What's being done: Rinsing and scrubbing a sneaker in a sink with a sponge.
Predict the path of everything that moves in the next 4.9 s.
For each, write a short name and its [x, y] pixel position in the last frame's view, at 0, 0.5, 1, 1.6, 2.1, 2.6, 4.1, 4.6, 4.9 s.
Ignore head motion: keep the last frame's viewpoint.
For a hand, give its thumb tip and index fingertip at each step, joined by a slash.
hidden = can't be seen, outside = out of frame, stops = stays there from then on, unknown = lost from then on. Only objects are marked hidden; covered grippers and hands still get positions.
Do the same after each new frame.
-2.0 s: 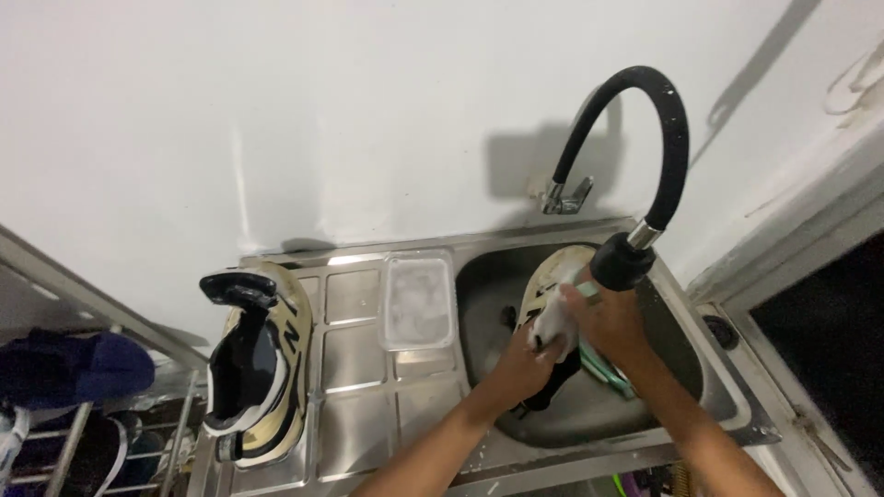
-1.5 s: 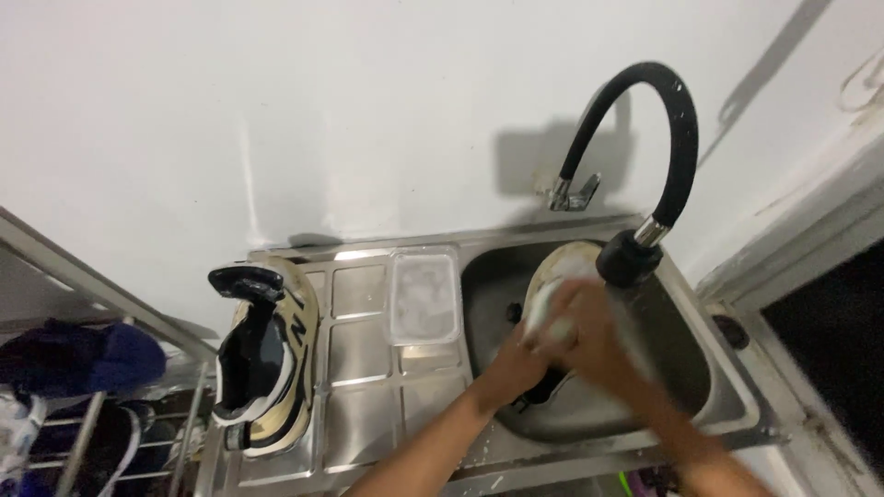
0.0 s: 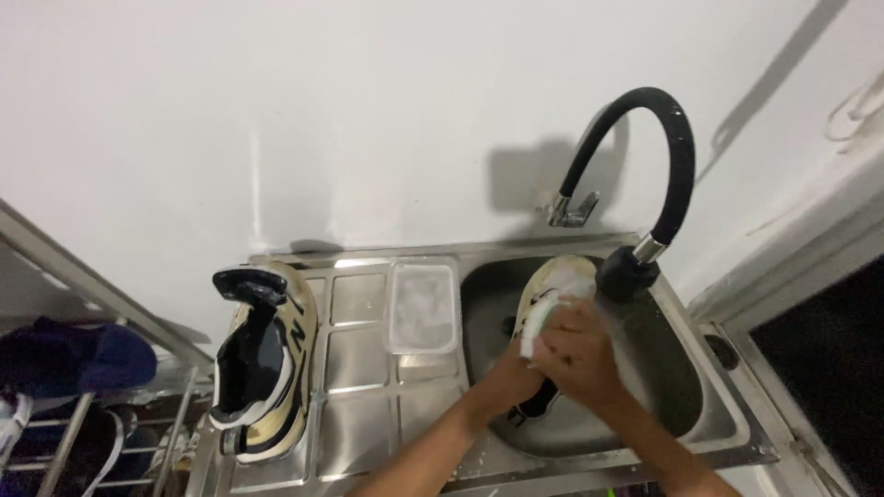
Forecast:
cream and black sneaker: [548, 335] [551, 331] [561, 339] [554, 335] [561, 340] [573, 344] [559, 404] [543, 398] [566, 370]
mint green scrub brush: [543, 324] [547, 324] [592, 305] [541, 346] [669, 277] [638, 283] [585, 343] [581, 362] [615, 355]
left hand: [559, 343]/[560, 314] [522, 304]/[569, 308] [522, 306]/[570, 304] [515, 301]/[561, 317] [516, 287]/[539, 301] [582, 327]/[544, 329] [598, 353]/[558, 357] [579, 343]/[563, 340] [562, 317]/[561, 341]
right hand: [541, 327]/[554, 334] [546, 335]/[553, 340] [576, 311]/[594, 331] [528, 363]/[549, 375] [701, 267]/[688, 282] [613, 286]/[643, 286] [567, 353]/[576, 336] [561, 373]/[573, 342] [580, 365]/[608, 342]

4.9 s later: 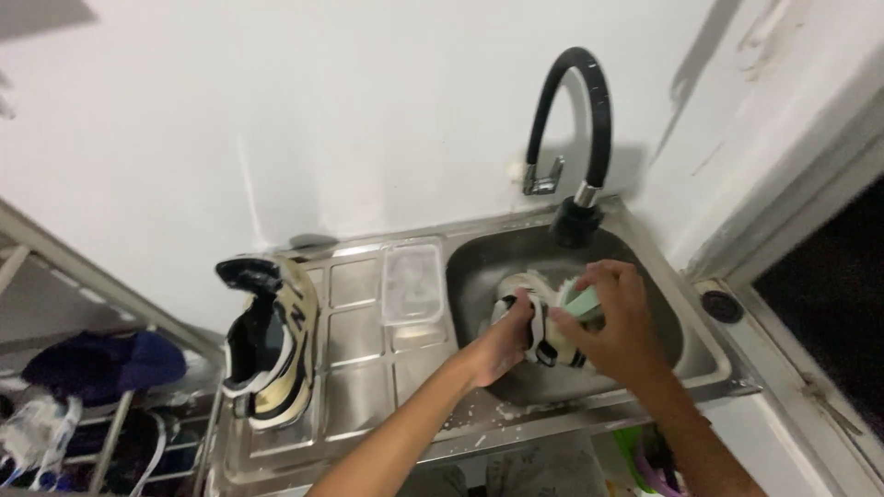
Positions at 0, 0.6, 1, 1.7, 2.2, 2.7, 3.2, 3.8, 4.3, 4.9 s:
cream and black sneaker: [541, 324] [528, 289] [520, 285] [517, 292] [517, 293] [516, 293] [521, 297] [536, 350] stops
mint green scrub brush: [580, 304] [560, 300] [556, 278] [540, 303] [533, 323] [539, 313] [569, 299] [580, 333] [547, 336] [539, 354]
left hand: [527, 273]/[541, 302] [480, 256]/[531, 264] [491, 266]/[525, 270] [487, 279]/[517, 274] [484, 274]/[515, 272] [482, 276]/[511, 273] [483, 278]/[512, 271] [519, 289]/[531, 296] [512, 285]/[534, 305] [514, 286]/[540, 314]
right hand: [549, 316]/[574, 293] [554, 307]/[564, 300] [535, 305]/[560, 292] [523, 323]/[544, 310] [524, 331]/[547, 306] [531, 320]/[555, 293] [547, 308]/[569, 307] [569, 347]/[583, 327] [535, 339]/[552, 324] [541, 352]/[543, 320]

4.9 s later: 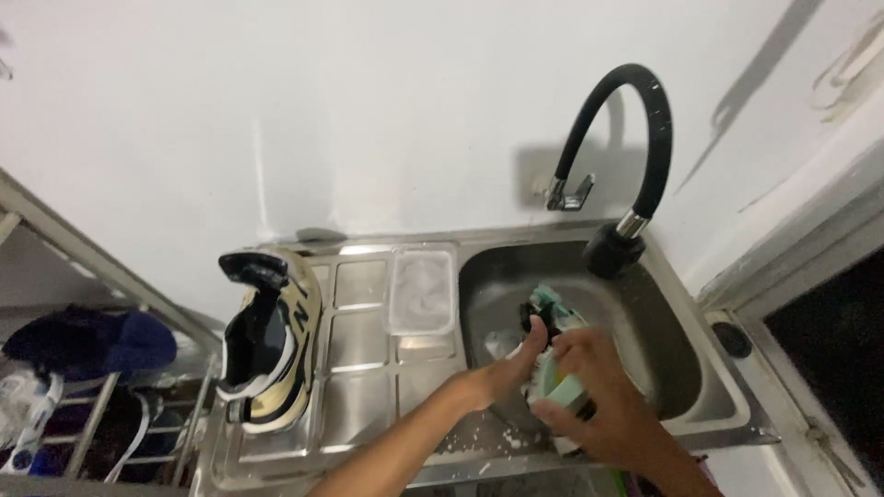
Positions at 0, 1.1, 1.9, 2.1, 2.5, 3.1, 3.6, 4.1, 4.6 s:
cream and black sneaker: [550, 377] [577, 379] [578, 372] [582, 381] [578, 377] [580, 381] [586, 384] [581, 381] [589, 379]
mint green scrub brush: [555, 385] [623, 350] [595, 410] [627, 344] [602, 400] [632, 361] [608, 398] [600, 410] [624, 397]
left hand: [541, 315]/[558, 341] [562, 340]/[569, 354] [541, 355]/[568, 356] [566, 366]/[555, 397] [569, 373]/[554, 397] [567, 373]/[575, 396] [575, 381]/[563, 395] [562, 350]/[611, 377] [567, 352]/[596, 373]
right hand: [557, 382]/[563, 349] [613, 371]/[622, 350] [594, 419]/[609, 395] [618, 367]/[627, 345] [640, 383]/[631, 358] [613, 383]/[630, 365] [598, 411]/[622, 397] [572, 417]/[601, 397] [595, 431]/[620, 389]

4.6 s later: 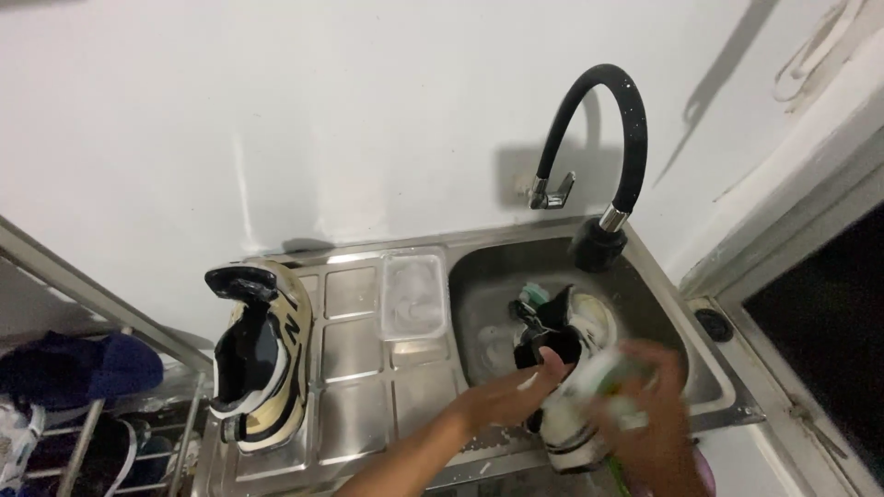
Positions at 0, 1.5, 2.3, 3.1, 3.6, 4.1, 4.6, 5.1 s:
cream and black sneaker: [573, 370] [579, 383] [582, 354] [541, 334] [542, 338] [536, 367] stops
mint green scrub brush: [608, 385] [642, 369] [670, 366] [591, 330] [598, 342] [602, 329] [607, 319] [578, 395]
left hand: [551, 344]/[580, 364] [571, 381]/[563, 407] [564, 320]/[549, 331] [550, 312]/[551, 297] [518, 284]/[550, 308] [533, 299]/[535, 297] [523, 341]/[530, 313] [523, 342]/[530, 316]
right hand: [581, 420]/[603, 378] [624, 375]/[644, 341] [704, 354]/[690, 359] [612, 309]/[619, 311] [611, 317]/[597, 323] [598, 336]/[627, 306] [585, 346]/[608, 317] [571, 407]/[596, 376]

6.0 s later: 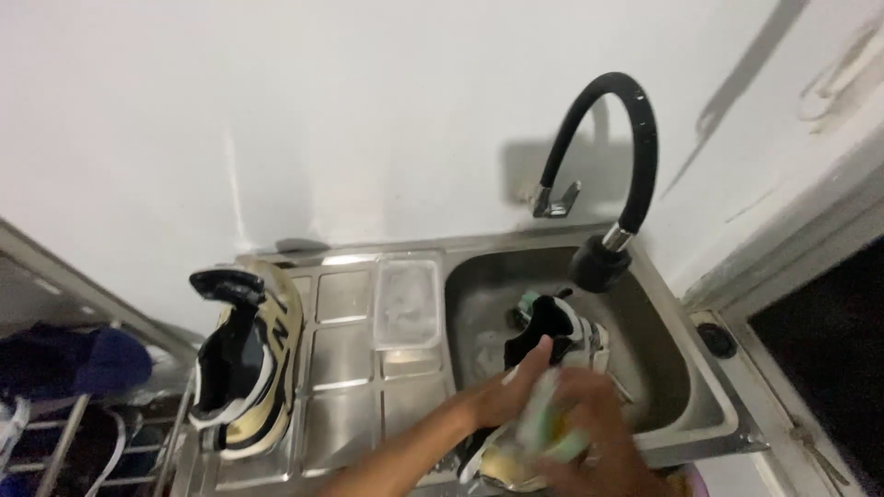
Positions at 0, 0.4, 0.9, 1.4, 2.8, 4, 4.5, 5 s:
cream and black sneaker: [539, 389] [540, 388] [536, 392] [548, 392] [550, 387] [560, 397] [555, 398] [575, 400]
mint green scrub brush: [550, 421] [583, 356] [575, 378] [601, 341] [593, 401] [600, 382] [560, 423] [679, 344]
left hand: [547, 338]/[572, 353] [540, 335]/[579, 367] [534, 331]/[553, 337] [543, 340]/[563, 336] [566, 355]/[556, 338] [569, 362]/[581, 337] [561, 352]/[566, 391] [586, 399]/[604, 342]
right hand: [590, 391]/[586, 359] [570, 380]/[590, 337] [578, 376]/[598, 332] [580, 362]/[597, 333] [573, 424]/[585, 392] [587, 408]/[606, 382] [543, 421]/[558, 403] [678, 338]/[683, 341]

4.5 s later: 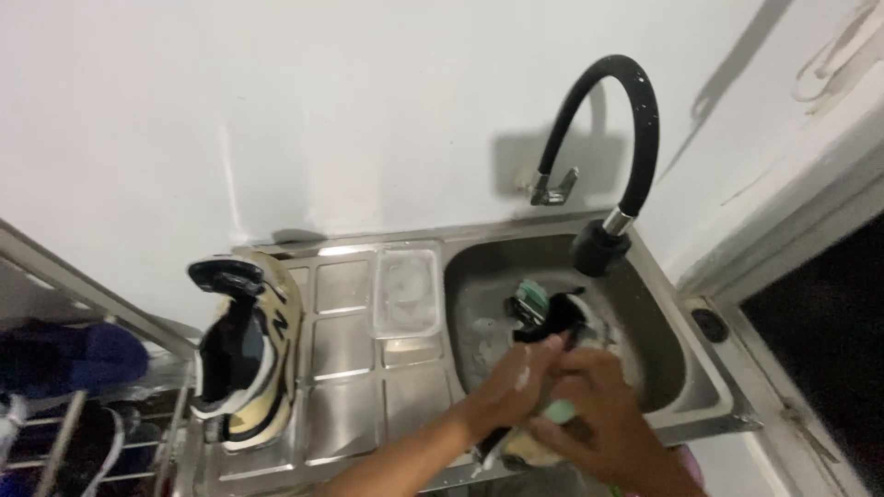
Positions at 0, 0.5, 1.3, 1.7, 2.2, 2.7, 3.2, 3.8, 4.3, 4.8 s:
cream and black sneaker: [552, 382] [573, 384] [571, 343] [548, 318] [514, 335] [513, 340] [519, 339] [518, 342] [518, 335] [510, 303]
mint green scrub brush: [558, 407] [673, 330] [644, 305] [608, 295] [563, 294] [550, 372] [551, 379] [547, 382] [568, 320] [566, 385]
left hand: [559, 337]/[563, 376] [584, 383]/[602, 327] [593, 298]/[582, 288] [550, 263]/[505, 267] [513, 273]/[506, 283] [510, 284]/[506, 309] [519, 290]/[509, 324] [520, 289]/[488, 318] [511, 283]/[497, 308] [496, 249]/[481, 256]
right hand: [541, 405]/[556, 388] [672, 324]/[677, 327] [677, 295]/[633, 281] [624, 284]/[625, 287] [538, 330]/[571, 302] [542, 395]/[559, 367] [542, 394]/[546, 359] [542, 365]/[549, 345] [546, 345]/[568, 329] [562, 361]/[577, 373]

